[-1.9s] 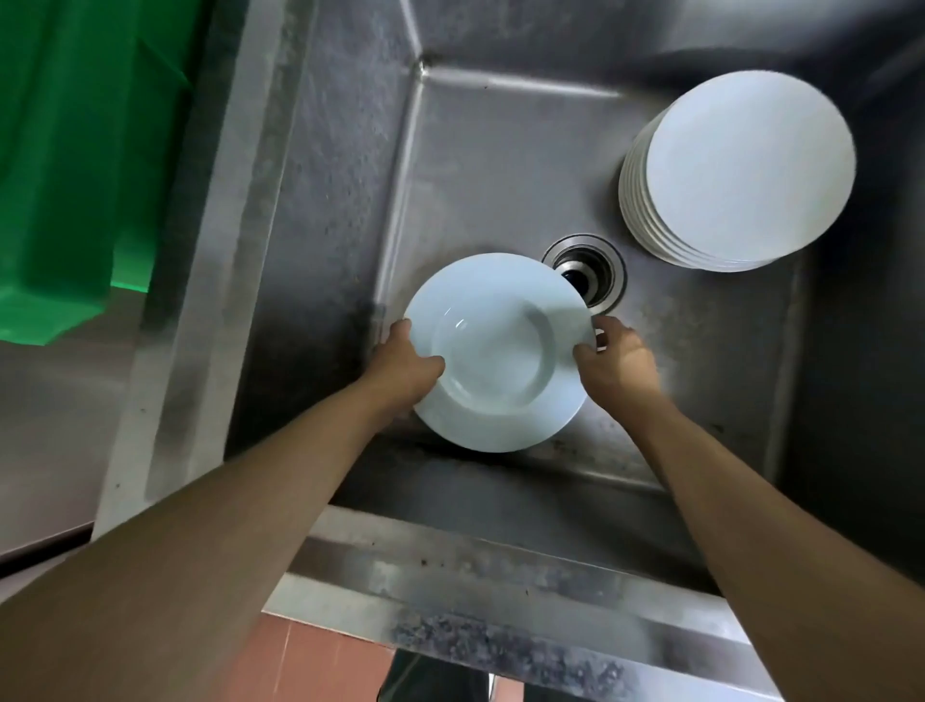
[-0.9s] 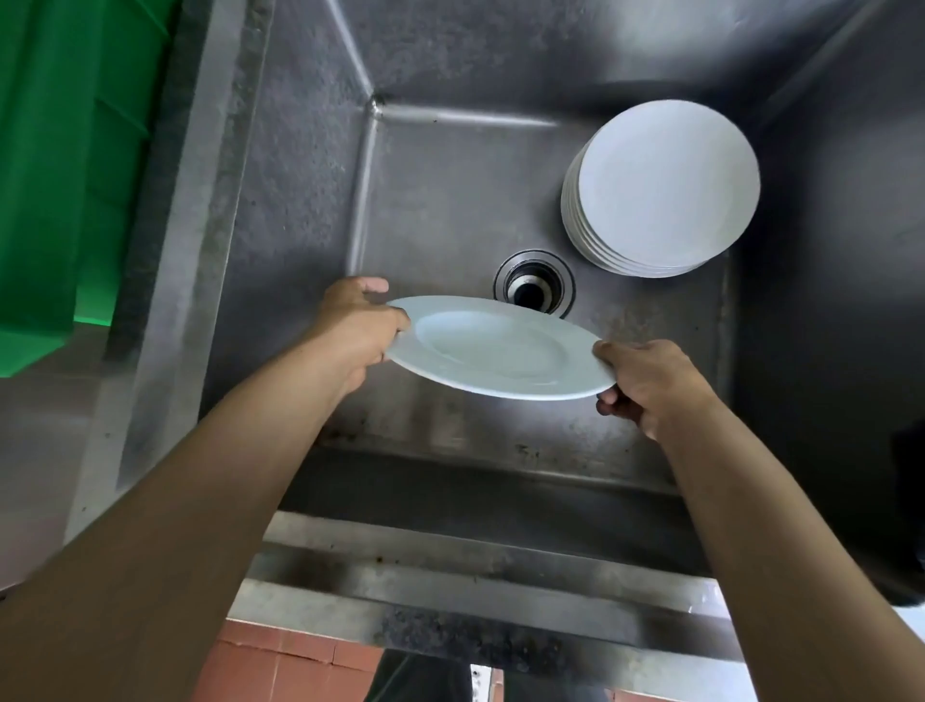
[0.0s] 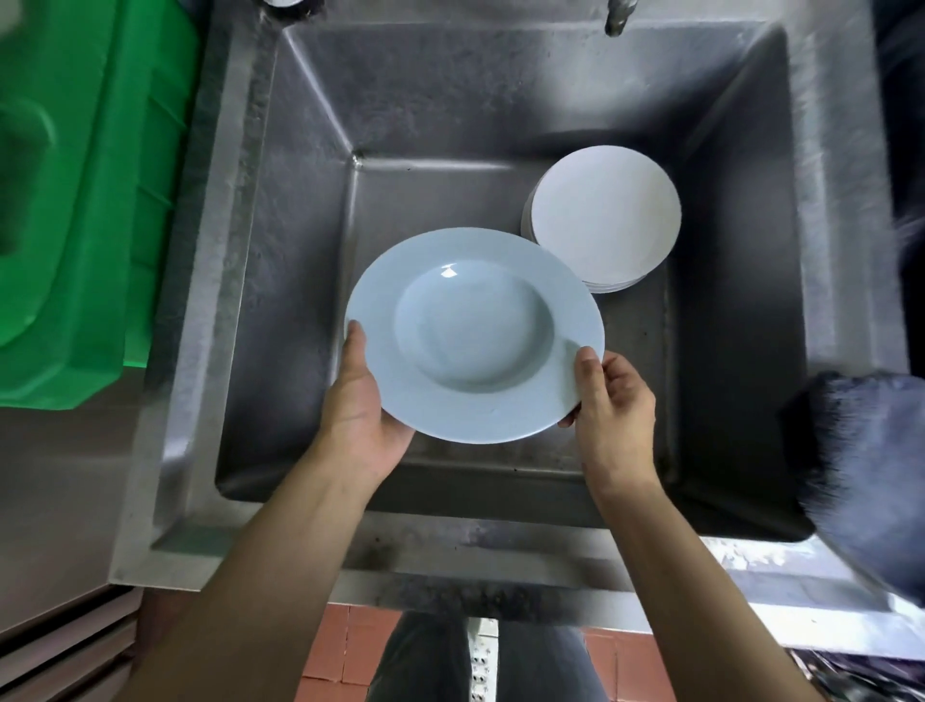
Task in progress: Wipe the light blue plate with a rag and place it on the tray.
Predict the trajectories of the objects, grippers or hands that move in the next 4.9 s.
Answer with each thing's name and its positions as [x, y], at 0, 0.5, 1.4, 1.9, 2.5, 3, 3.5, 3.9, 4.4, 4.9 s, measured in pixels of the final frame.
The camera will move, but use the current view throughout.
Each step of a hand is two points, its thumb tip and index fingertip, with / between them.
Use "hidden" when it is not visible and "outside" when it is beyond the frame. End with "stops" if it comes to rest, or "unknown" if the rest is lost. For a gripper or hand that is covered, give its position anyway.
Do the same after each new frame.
light blue plate: [474, 333] [509, 313] [751, 378] hidden hidden hidden hidden hidden hidden hidden
dark gray rag: [864, 470] [864, 470] outside [875, 84] hidden hidden hidden hidden outside [471, 319]
left hand: [366, 314]/[405, 309] [366, 270]/[405, 283] [500, 199]/[585, 234] unknown
right hand: [588, 354]/[572, 382] [673, 394]/[648, 403] outside outside unknown

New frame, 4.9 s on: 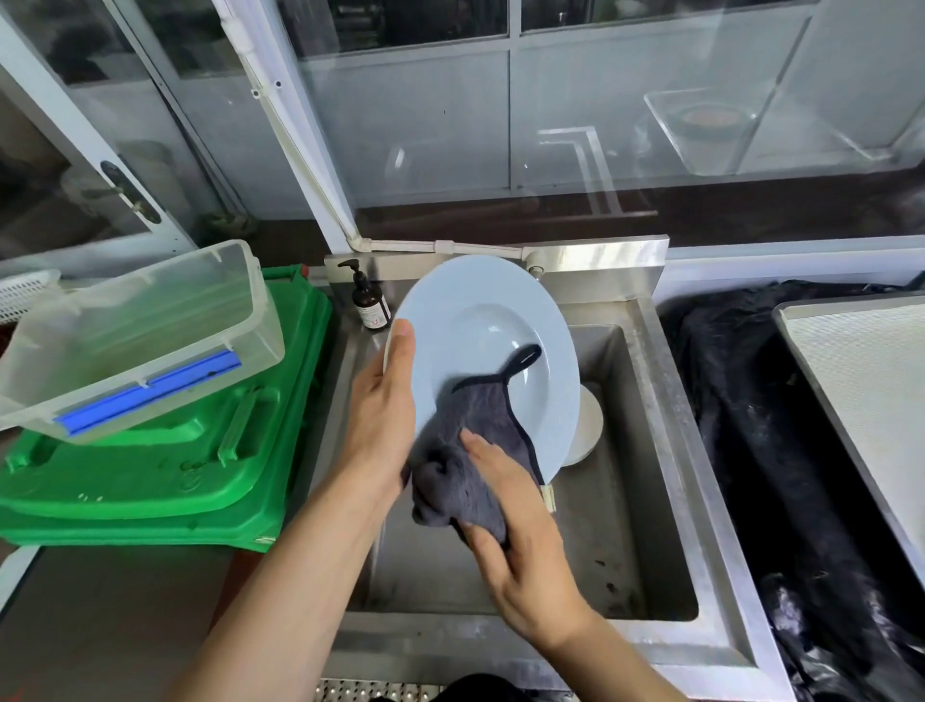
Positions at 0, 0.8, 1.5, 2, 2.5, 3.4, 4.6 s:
light blue plate: [484, 373] [501, 408] [500, 399] [499, 385] [516, 404] [498, 405] [470, 398]
dark gray rag: [465, 460] [541, 305] [459, 339] [539, 463] [605, 330] [519, 365] [551, 391]
left hand: [407, 322]/[429, 329] [431, 342]/[450, 358] [420, 349]/[456, 353] [409, 325]/[438, 337] [446, 330]/[475, 339] [427, 340]/[457, 345] [390, 336]/[409, 341]
right hand: [467, 502]/[471, 437] [551, 317]/[551, 309] [465, 363]/[441, 346] [528, 509]/[534, 453] [607, 341]/[600, 334] [506, 387]/[511, 354] [555, 408]/[550, 385]

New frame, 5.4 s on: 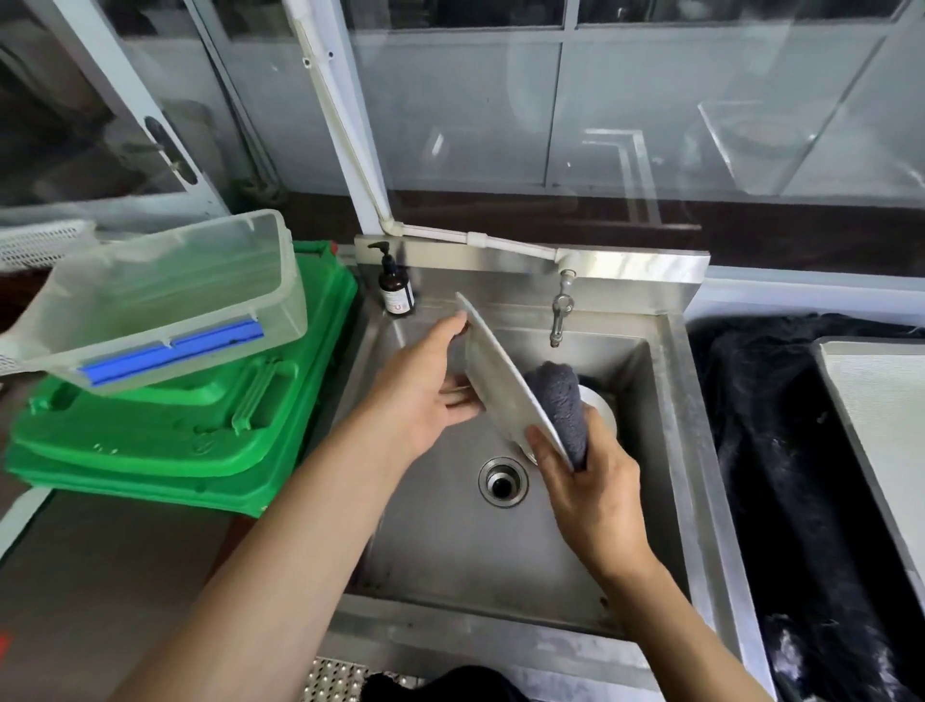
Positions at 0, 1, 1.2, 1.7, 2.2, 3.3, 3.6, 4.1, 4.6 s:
light blue plate: [512, 382] [534, 393] [530, 398] [507, 411] [490, 422] [492, 390] [488, 393] [497, 423] [504, 415]
dark gray rag: [559, 405] [604, 528] [602, 531] [633, 336] [506, 308] [492, 472] [568, 443] [501, 342] [494, 407]
left hand: [477, 318]/[472, 332] [414, 339]/[459, 352] [410, 333]/[458, 346] [418, 335]/[455, 358] [423, 334]/[433, 378] [392, 320]/[415, 343] [387, 318]/[417, 336] [425, 331]/[451, 390] [418, 329]/[447, 374]
right hand: [533, 433]/[548, 417] [615, 410]/[598, 409] [615, 411]/[603, 410] [630, 348]/[615, 343] [507, 320]/[503, 318] [472, 533]/[470, 468] [568, 461]/[568, 427] [487, 378]/[489, 339] [467, 466]/[468, 408]

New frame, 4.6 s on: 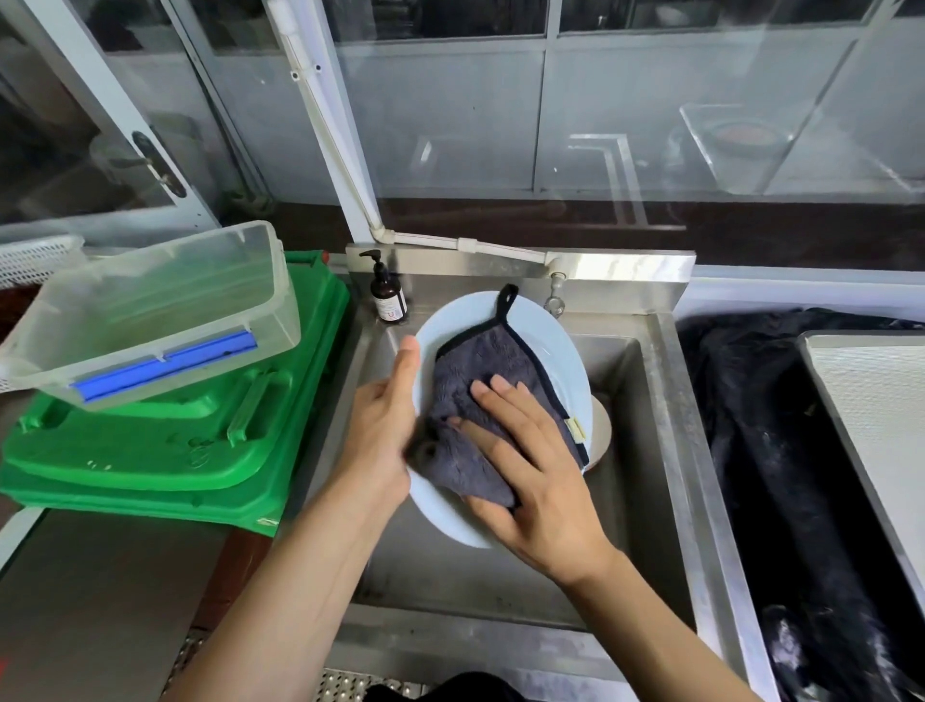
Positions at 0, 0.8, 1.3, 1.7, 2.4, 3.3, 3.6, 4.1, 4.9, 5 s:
light blue plate: [499, 417] [495, 414] [488, 391] [482, 393] [483, 400] [462, 378] [473, 379] [510, 419] [580, 473] [593, 473]
dark gray rag: [488, 410] [526, 369] [478, 425] [453, 350] [483, 472] [530, 462] [460, 477] [634, 516] [697, 551] [695, 566]
left hand: [412, 335]/[442, 379] [410, 330]/[433, 372] [399, 316]/[432, 345] [398, 322]/[423, 343] [384, 322]/[403, 361] [362, 305]/[390, 329] [374, 314]/[402, 344] [441, 350]/[454, 375] [510, 394]/[516, 415] [518, 396]/[524, 419]
right hand: [463, 468]/[463, 412] [527, 378]/[530, 356] [449, 476]/[448, 418] [432, 374]/[435, 334] [461, 538]/[453, 478] [532, 467]/[535, 441] [443, 542]/[442, 476] [663, 510]/[663, 522] [675, 581]/[717, 530] [661, 565]/[709, 515]

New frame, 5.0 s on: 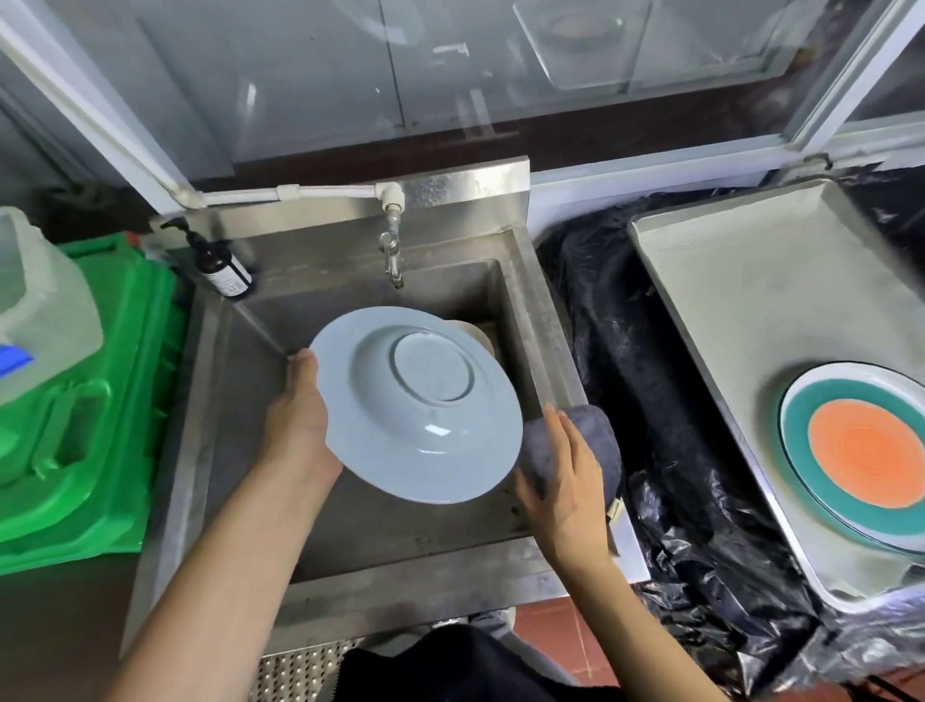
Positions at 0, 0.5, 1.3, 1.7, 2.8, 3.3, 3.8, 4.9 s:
light blue plate: [416, 402] [415, 392] [405, 420] [448, 417] outside outside outside [847, 422]
left hand: [312, 344]/[333, 366] [328, 367]/[342, 363] [324, 403]/[329, 400] [379, 368]/[388, 370] [819, 434]/[829, 443] [815, 418]/[822, 425] [806, 421]/[828, 423] [458, 409]/[480, 403]
right hand: [517, 469]/[549, 411] [520, 401]/[516, 372] [521, 363]/[520, 394] [595, 403]/[587, 400] outside outside outside [585, 416]/[573, 393]

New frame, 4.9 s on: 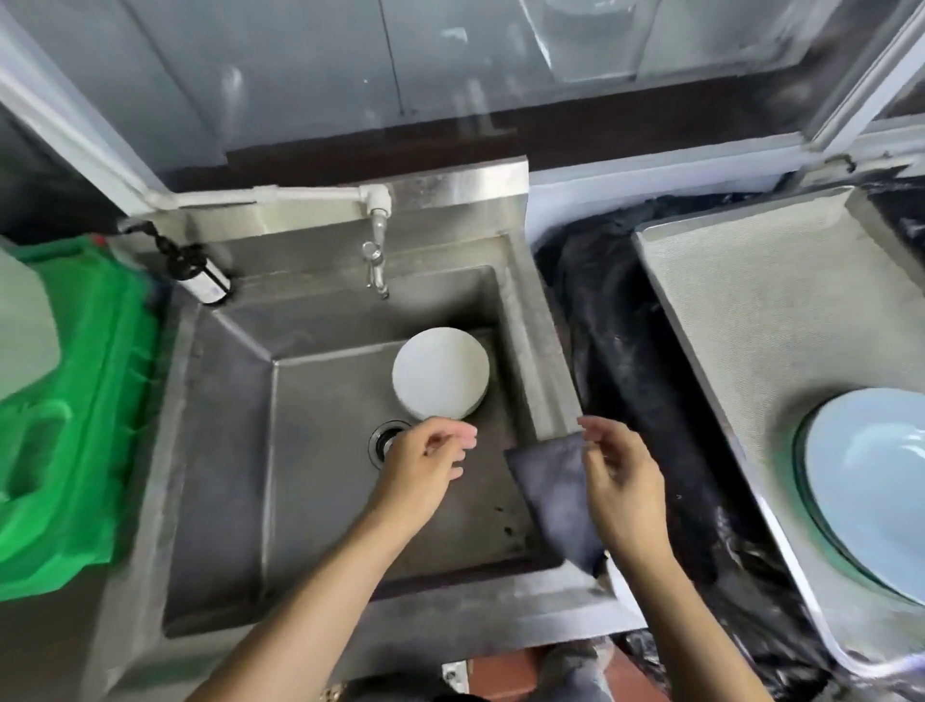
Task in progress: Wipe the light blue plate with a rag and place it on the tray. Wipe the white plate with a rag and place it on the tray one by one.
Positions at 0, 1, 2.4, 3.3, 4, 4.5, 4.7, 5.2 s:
dark gray rag: [558, 492] [558, 492] [558, 492] [558, 492] [565, 466] [572, 440] [564, 384] [416, 361]
white plate: [441, 372] [441, 372] [392, 421] [373, 443] [377, 454] [388, 455] [381, 446] [359, 428]
left hand: [446, 444]/[471, 439] [397, 398]/[400, 380] [348, 455]/[351, 438] [321, 440]/[335, 436] [298, 433]/[330, 431] [285, 422]/[320, 434] [275, 407]/[305, 410] [257, 369]/[291, 394]
right hand: [586, 452]/[574, 426] [485, 385]/[498, 373] [427, 397]/[432, 393] [420, 456]/[432, 437] [529, 498]/[569, 457] [578, 463]/[590, 434] [564, 405]/[584, 371] [391, 393]/[415, 331]

